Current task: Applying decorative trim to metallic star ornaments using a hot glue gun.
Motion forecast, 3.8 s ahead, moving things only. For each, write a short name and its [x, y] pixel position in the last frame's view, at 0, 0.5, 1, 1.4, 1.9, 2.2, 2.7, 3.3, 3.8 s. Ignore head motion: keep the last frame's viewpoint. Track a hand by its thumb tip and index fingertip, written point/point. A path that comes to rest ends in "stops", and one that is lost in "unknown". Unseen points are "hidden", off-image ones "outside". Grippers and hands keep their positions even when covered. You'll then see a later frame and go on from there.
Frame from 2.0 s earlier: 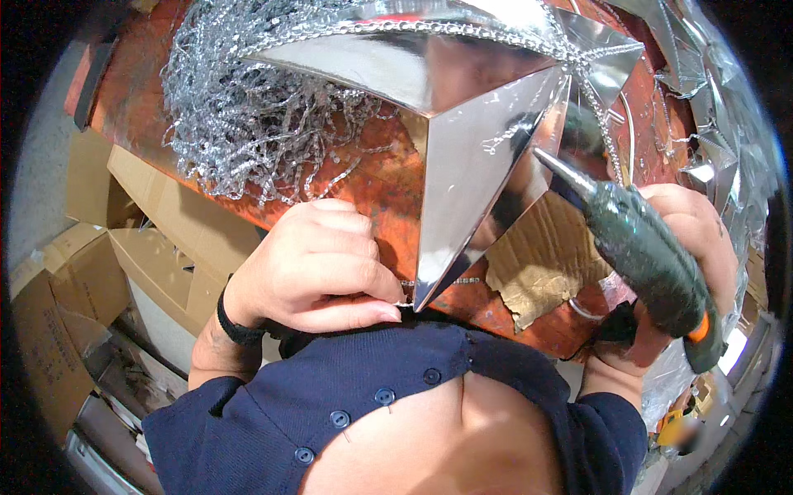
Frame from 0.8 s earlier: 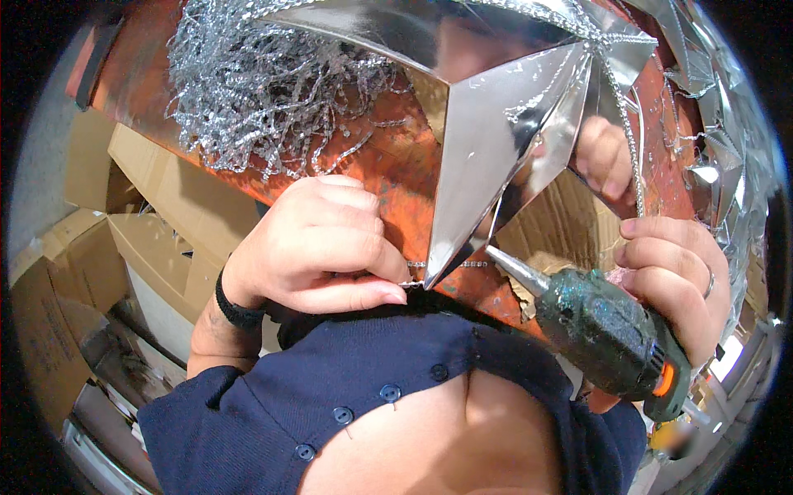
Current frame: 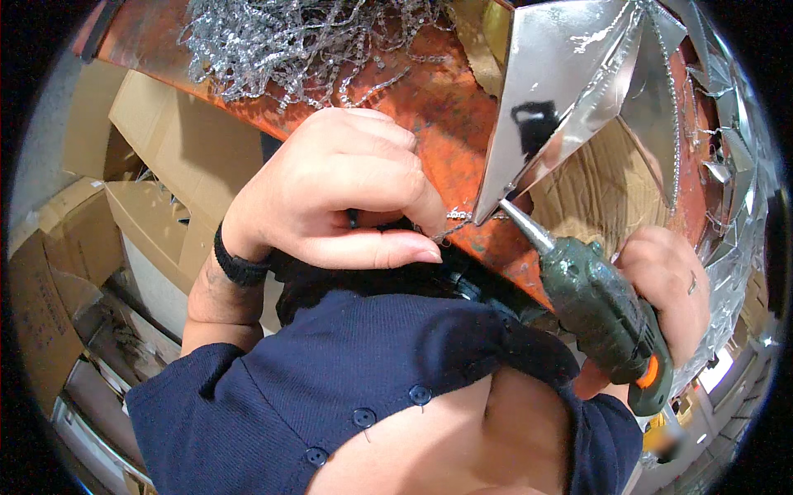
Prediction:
dark green hot glue gun: [598, 309] [577, 322] [644, 313] [642, 256] stops
silver star with beaded ridges: [607, 43] [607, 43] [607, 43] [607, 43] [607, 43] [603, 27] [573, 50] [583, 75] [572, 72]
silver bead trim strand: [456, 219] [459, 221] [457, 227] [463, 311] [465, 316] [486, 332] [598, 173] [561, 330] [502, 324]
left hand: [429, 261]/[416, 231] [434, 260]/[423, 230] [417, 266]/[410, 252] [406, 412]/[392, 376] outside/[388, 456] unknown
right hand: [569, 350]/[623, 275] [606, 327]/[615, 287] [606, 324]/[650, 292] [663, 298]/[677, 267] [480, 396]/[455, 380] [517, 435]/[479, 428] [694, 170]/[703, 135] [620, 338]/[644, 305] [512, 434]/[513, 426]

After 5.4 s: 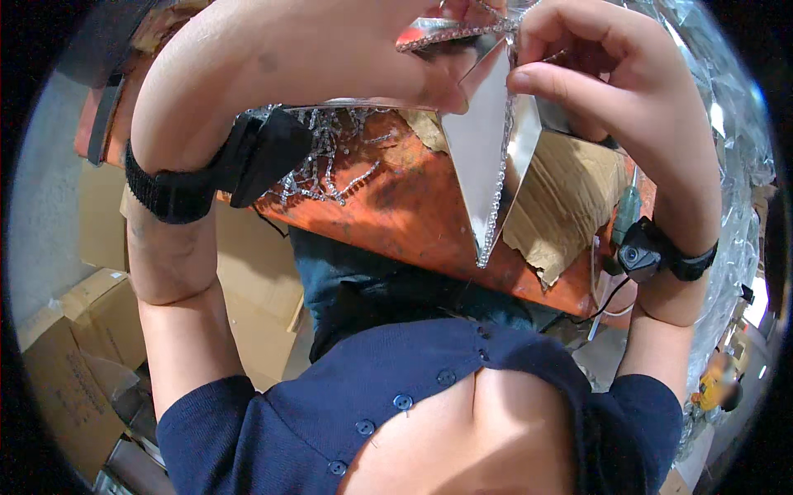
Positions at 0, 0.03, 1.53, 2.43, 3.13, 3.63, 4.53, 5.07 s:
dark green hot glue gun: [628, 213] [628, 213] [628, 213] [628, 213] [628, 213] [628, 213] [664, 109] [622, 181]
silver star with beaded ridges: [499, 68] [507, 68] [505, 54] [510, 49] [513, 59] [511, 70] [508, 66] [504, 65]
silver bead trim strand: [502, 167] [507, 167] [504, 153] [504, 148] [506, 156] [496, 165] [512, 161] [511, 145]
left hand: [475, 115]/outside [472, 117]/outside [447, 117]/outside [465, 119]/outside [470, 136]/outside [446, 110]/[515, 18] [438, 130]/outside [426, 137]/[515, 6]
right hand: [523, 84]/[538, 66] [518, 82]/[534, 62] [523, 37]/[523, 22] [527, 3]/[541, 0] [531, 52]/[521, 8] [620, 295]/[634, 236] [707, 153]/[668, 90] [631, 165]/[627, 135]

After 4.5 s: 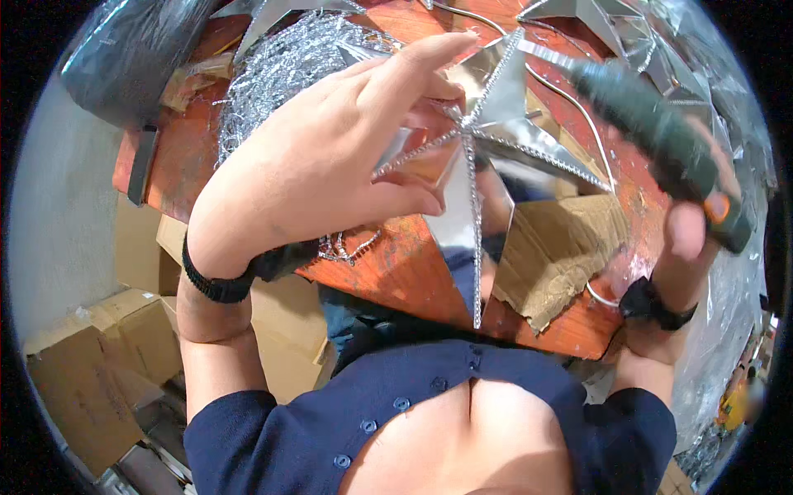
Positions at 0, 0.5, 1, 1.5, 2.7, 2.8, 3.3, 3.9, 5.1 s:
dark green hot glue gun: [650, 130] [590, 187] [593, 179] [598, 187] [604, 181] [596, 180] [600, 188] [598, 195] [734, 124]
silver star with beaded ridges: [468, 134] [484, 149] [487, 152] [486, 146] [486, 143] [487, 143] [486, 143] [487, 144] [449, 123]
left hand: [417, 198]/[477, 45] [409, 204]/[469, 70] [378, 184]/[435, 114] [414, 200]/[461, 100] [414, 201]/[461, 94] [415, 203]/[459, 98] [418, 204]/[457, 98] [416, 211]/[456, 95] [401, 200]/[399, 28]
right hand: [680, 181]/[647, 112] [595, 210]/[603, 172] [604, 196]/[603, 167] [607, 201]/[610, 177] [612, 199]/[618, 163] [610, 200]/[614, 163] [607, 198]/[610, 172] [600, 207]/[610, 175] [754, 176]/[710, 117]

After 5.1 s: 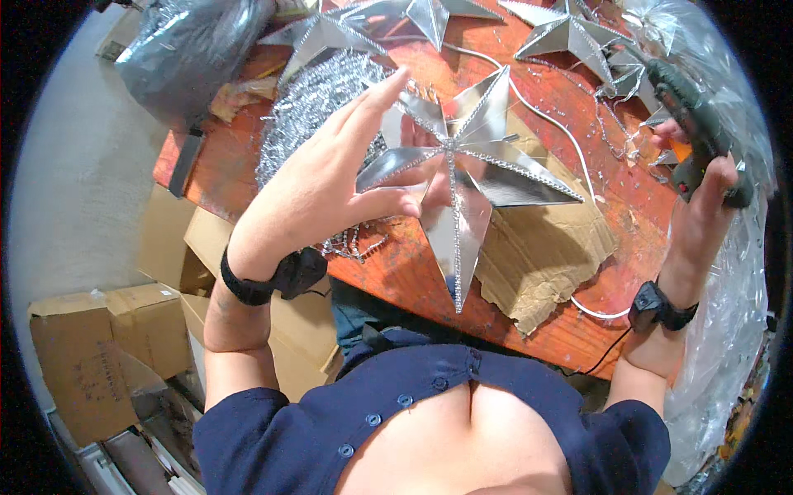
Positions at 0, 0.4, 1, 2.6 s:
silver star with beaded ridges: [451, 151] [434, 139] outside outside
silver bead trim strand: [456, 229] [447, 215] [439, 18] hidden
left hand: [406, 207]/[406, 76] [394, 221]/[377, 95] [368, 12]/outside unknown

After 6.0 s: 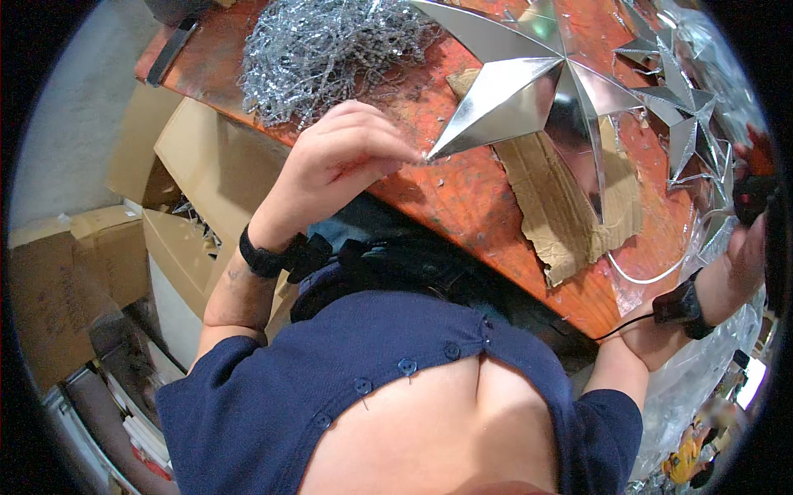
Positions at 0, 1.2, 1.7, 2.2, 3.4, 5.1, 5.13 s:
dark green hot glue gun: [756, 183] [649, 139] [647, 156] [633, 156] [606, 214] [550, 295] [550, 294]
plain silver star: [558, 68] [574, 113] stops
silver bead trim strand: [423, 157] [441, 214] [445, 202] [446, 211] [457, 195] [454, 205] [453, 206]
left hand: [404, 167]/[413, 150] [456, 239]/[442, 201] [456, 239]/[459, 180] [454, 242]/[460, 192] [463, 246]/[458, 160] [450, 226]/[465, 191] [450, 224]/[465, 194]

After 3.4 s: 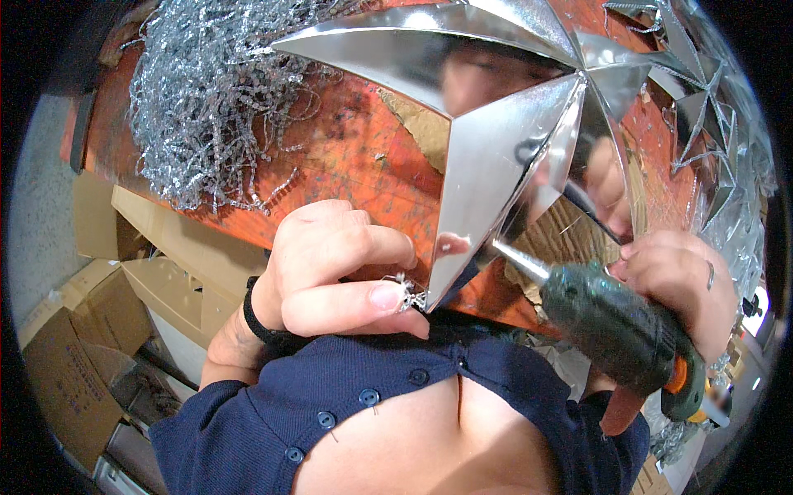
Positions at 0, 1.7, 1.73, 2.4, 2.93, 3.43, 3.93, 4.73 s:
dark green hot glue gun: [607, 328] [531, 376] [531, 376] [528, 383] [690, 274] [620, 307] stops
silver bead trim strand: [410, 295] [412, 289] [411, 287] [427, 269] [424, 246] [403, 258] [430, 259] [433, 277]
left hand: [430, 327]/[396, 293] [412, 307]/[422, 278] [411, 303]/[422, 278] [403, 281]/[401, 244] [403, 271]/[392, 256] [371, 278]/[404, 199] [415, 284]/[424, 258] [420, 249]/[431, 260]
right hand: [590, 388]/[645, 285] [512, 439]/[560, 339] [508, 439]/[558, 339] [507, 427]/[563, 344] [660, 286]/[688, 265] [650, 306]/[659, 281] [506, 237]/[477, 218] [507, 219]/[448, 184]

